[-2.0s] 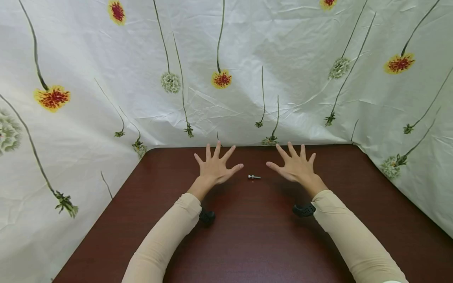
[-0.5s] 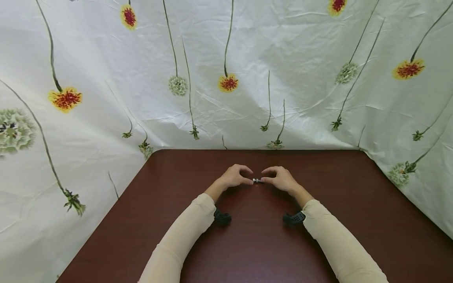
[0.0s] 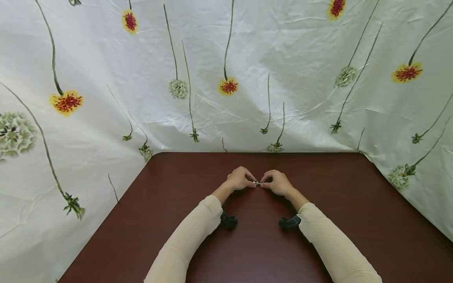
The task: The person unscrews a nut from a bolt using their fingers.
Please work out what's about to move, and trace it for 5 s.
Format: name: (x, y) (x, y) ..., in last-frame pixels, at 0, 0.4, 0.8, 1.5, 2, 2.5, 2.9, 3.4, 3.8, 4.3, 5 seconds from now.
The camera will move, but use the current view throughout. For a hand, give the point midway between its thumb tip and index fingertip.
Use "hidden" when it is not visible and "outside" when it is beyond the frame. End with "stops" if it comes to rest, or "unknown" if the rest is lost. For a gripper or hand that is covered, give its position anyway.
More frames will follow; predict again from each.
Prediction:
silver metal bolt: (258, 183) (258, 177) (258, 163) (258, 157) stops
small silver nut: (258, 183) (257, 177) (258, 163) (259, 157) stops
left hand: (247, 184) (248, 177) (248, 164) (248, 159) stops
right hand: (252, 184) (252, 178) (253, 165) (251, 157) stops

